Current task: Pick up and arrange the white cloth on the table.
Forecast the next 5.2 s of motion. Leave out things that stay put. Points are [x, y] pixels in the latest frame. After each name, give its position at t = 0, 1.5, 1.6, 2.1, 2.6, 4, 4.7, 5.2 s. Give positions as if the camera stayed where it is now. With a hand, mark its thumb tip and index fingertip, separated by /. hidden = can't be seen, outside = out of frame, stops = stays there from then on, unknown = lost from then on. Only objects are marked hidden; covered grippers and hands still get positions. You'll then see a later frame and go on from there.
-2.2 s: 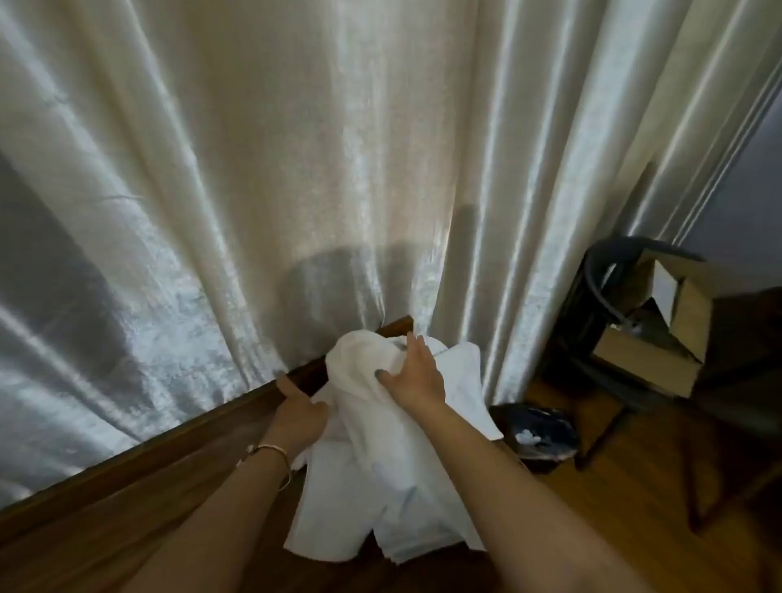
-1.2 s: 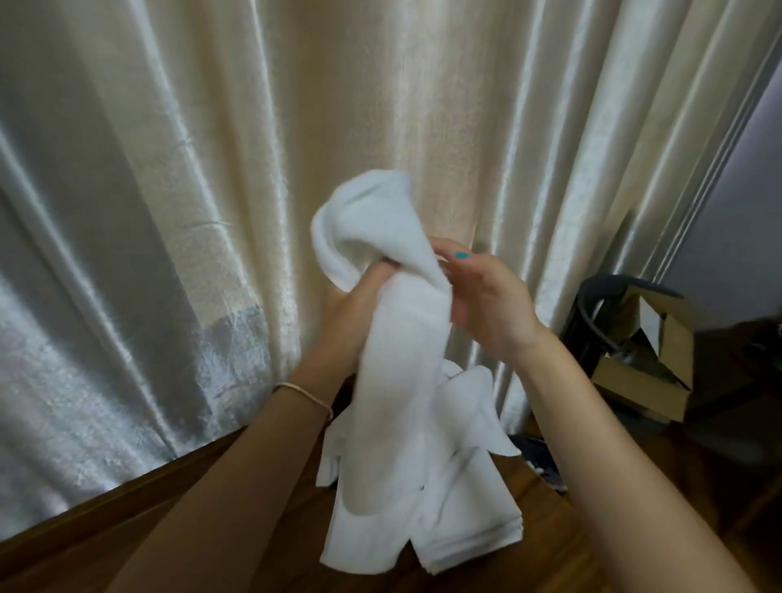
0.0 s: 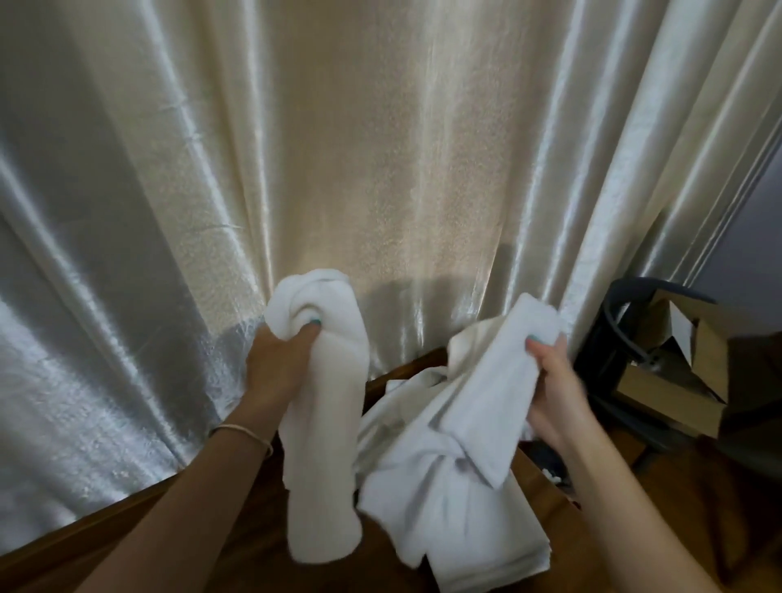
white cloth: [403, 403] [452, 395] [449, 394] [448, 340] [412, 356] outside outside outside
white cloth: [464, 428] [332, 417] [325, 416] [319, 439] [352, 554] outside outside outside
white cloth: [321, 403] [268, 486] [262, 483] [236, 504] hidden hidden hidden hidden
left hand: [316, 316]/[290, 314] [324, 328]/[315, 337] [319, 330]/[309, 338] [297, 330]/[283, 341] [328, 323]/[361, 333] outside outside outside
right hand: [524, 338]/[534, 313] [423, 377]/[442, 394] [418, 387]/[425, 399] [468, 344]/[446, 327] [400, 307]/[393, 322] outside outside outside

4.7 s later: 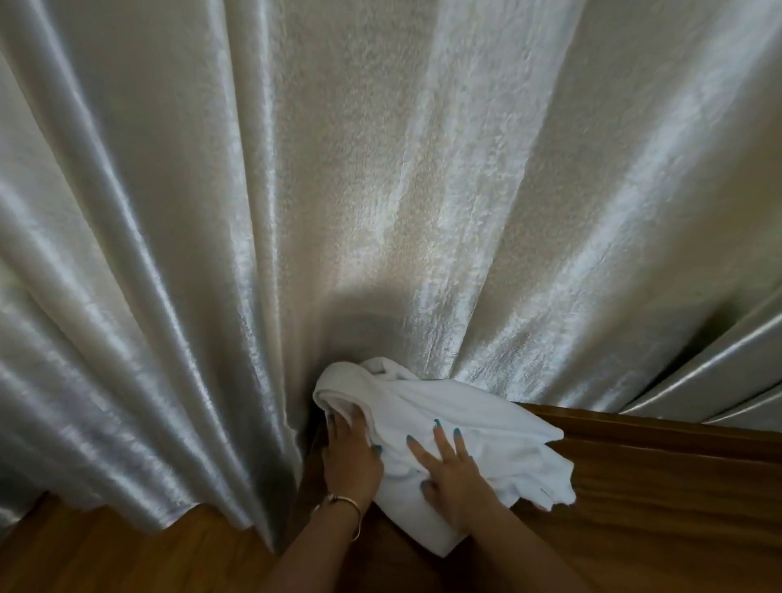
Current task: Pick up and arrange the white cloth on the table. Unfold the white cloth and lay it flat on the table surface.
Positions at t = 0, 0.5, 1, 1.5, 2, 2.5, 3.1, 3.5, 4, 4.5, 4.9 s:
white cloth: [428, 422] [414, 422] [405, 416] [663, 482] outside outside outside outside outside [702, 540] [684, 527]
left hand: [376, 441]/[356, 400] [316, 410]/[315, 409] [380, 386]/[404, 382] [634, 381]/[673, 387] outside [772, 581]/outside outside outside [634, 506]/[621, 507] [550, 445]/[560, 447] [542, 437]/[537, 431]
right hand: [424, 480]/[408, 435] [410, 448]/[412, 437] [407, 404]/[421, 345] [761, 378]/outside outside unknown

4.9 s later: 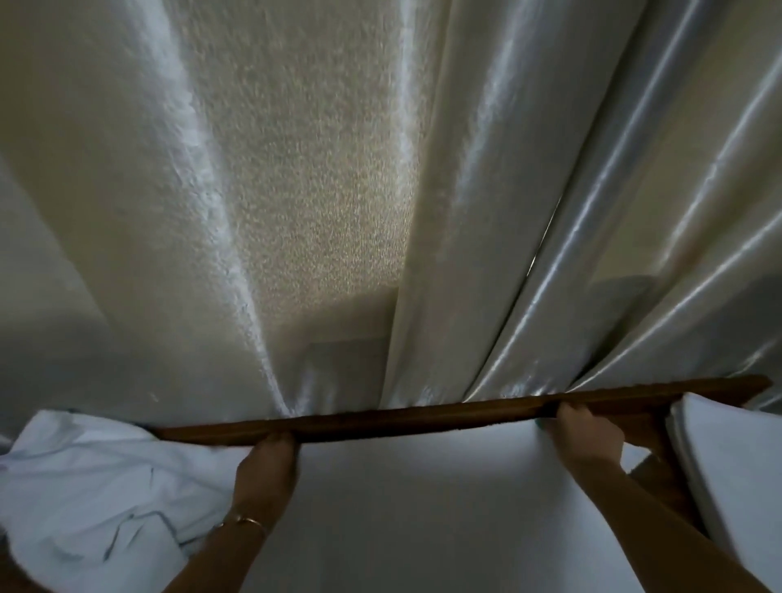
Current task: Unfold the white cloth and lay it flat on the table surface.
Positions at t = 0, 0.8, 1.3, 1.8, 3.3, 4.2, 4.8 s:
white cloth: [434, 520] [449, 576] outside outside outside outside outside
left hand: [292, 455]/[291, 448] [237, 482]/[217, 510] [442, 478]/[433, 514] [459, 505]/[480, 521] [390, 498]/[413, 501] [426, 500]/[452, 486] [424, 487]/[446, 498]
right hand: [546, 413]/[556, 418] [604, 454]/[598, 430] [507, 474]/[500, 469] [482, 527]/[492, 518] outside [438, 492]/[443, 495] [420, 477]/[430, 477]

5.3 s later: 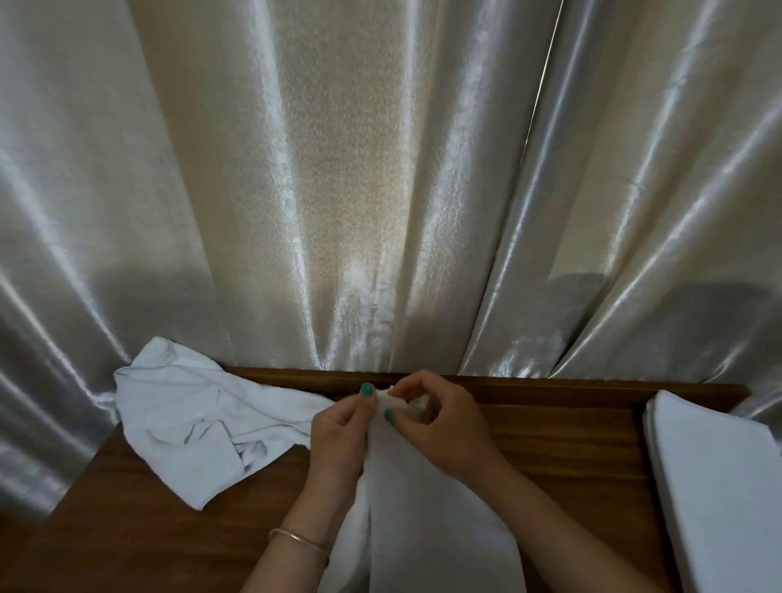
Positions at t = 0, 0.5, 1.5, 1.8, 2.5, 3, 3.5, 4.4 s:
white cloth: [422, 514] [342, 450] [364, 471] [366, 483] [360, 477] [415, 518] [425, 478] [426, 495]
left hand: [373, 390]/[389, 403] [244, 298]/[272, 334] [195, 293]/[213, 343] [210, 304]/[215, 352] [184, 308]/[206, 350] [307, 395]/[313, 405] [385, 432]/[377, 400] [427, 461]/[416, 419]
right hand: [385, 408]/[391, 396] [431, 482]/[443, 452] [573, 371]/[562, 364] [584, 387]/[598, 348] [641, 372]/[640, 374] [523, 410]/[525, 415] [465, 427]/[481, 398] [465, 451]/[473, 420]

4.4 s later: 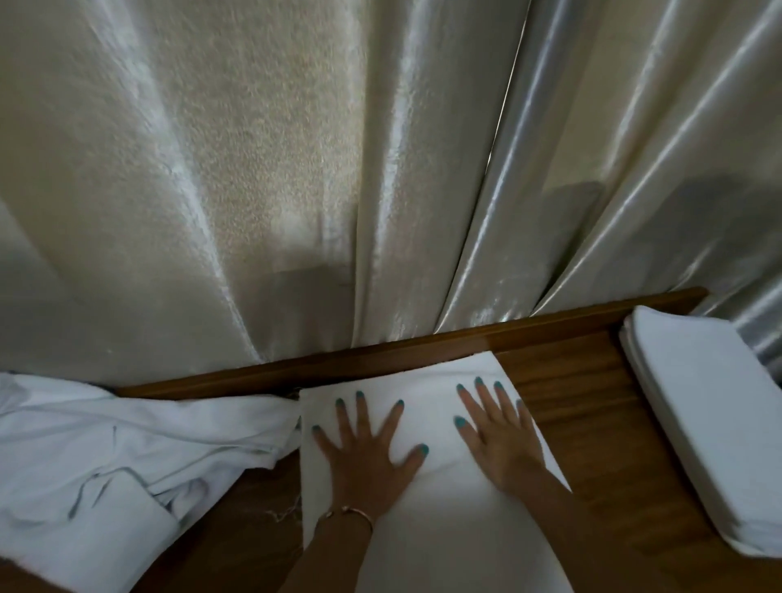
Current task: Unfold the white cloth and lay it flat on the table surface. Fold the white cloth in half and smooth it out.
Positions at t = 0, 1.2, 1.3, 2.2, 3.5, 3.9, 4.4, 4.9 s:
white cloth: [428, 483] [419, 487] [418, 484] [429, 500] [425, 492] [422, 491] [423, 490] [419, 458]
left hand: [423, 443]/[398, 397] outside/[406, 559] outside/[376, 564] outside [321, 459]/[319, 474] [403, 465]/[394, 452] [391, 483]/[347, 440] [415, 465]/[356, 419]
right hand: [461, 419]/[462, 382] [568, 562]/[555, 508] [588, 562]/[575, 505] outside [517, 405]/[526, 424] [438, 460]/[431, 428] [493, 444]/[499, 396] [483, 443]/[493, 389]

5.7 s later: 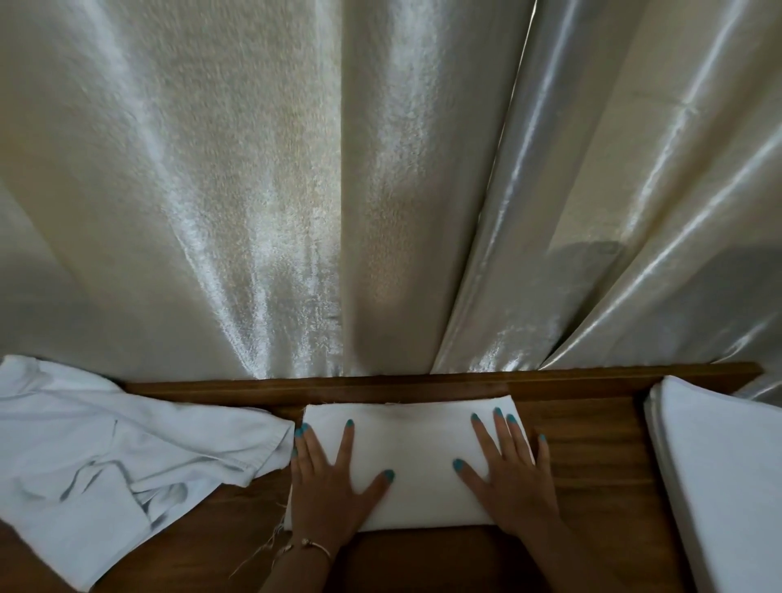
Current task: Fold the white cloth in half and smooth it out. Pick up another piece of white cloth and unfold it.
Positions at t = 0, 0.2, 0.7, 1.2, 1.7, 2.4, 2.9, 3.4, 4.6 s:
white cloth: [409, 465] [415, 465] [418, 464] [420, 461] [440, 444] stops
white cloth: [110, 462] [110, 462] [110, 462] [110, 462] [110, 462] [68, 465] [49, 468] outside [204, 409]
left hand: [389, 471]/[344, 416] [390, 473]/[344, 418] [393, 479]/[346, 422] [374, 477]/[334, 422] [162, 561]/[135, 485] outside outside outside outside
right hand: [459, 460]/[481, 411] [462, 463]/[482, 414] [464, 463]/[484, 414] [460, 466]/[483, 412] [293, 497]/[321, 416] [22, 400]/[51, 377] [21, 403]/[38, 405] outside [525, 212]/[565, 276]

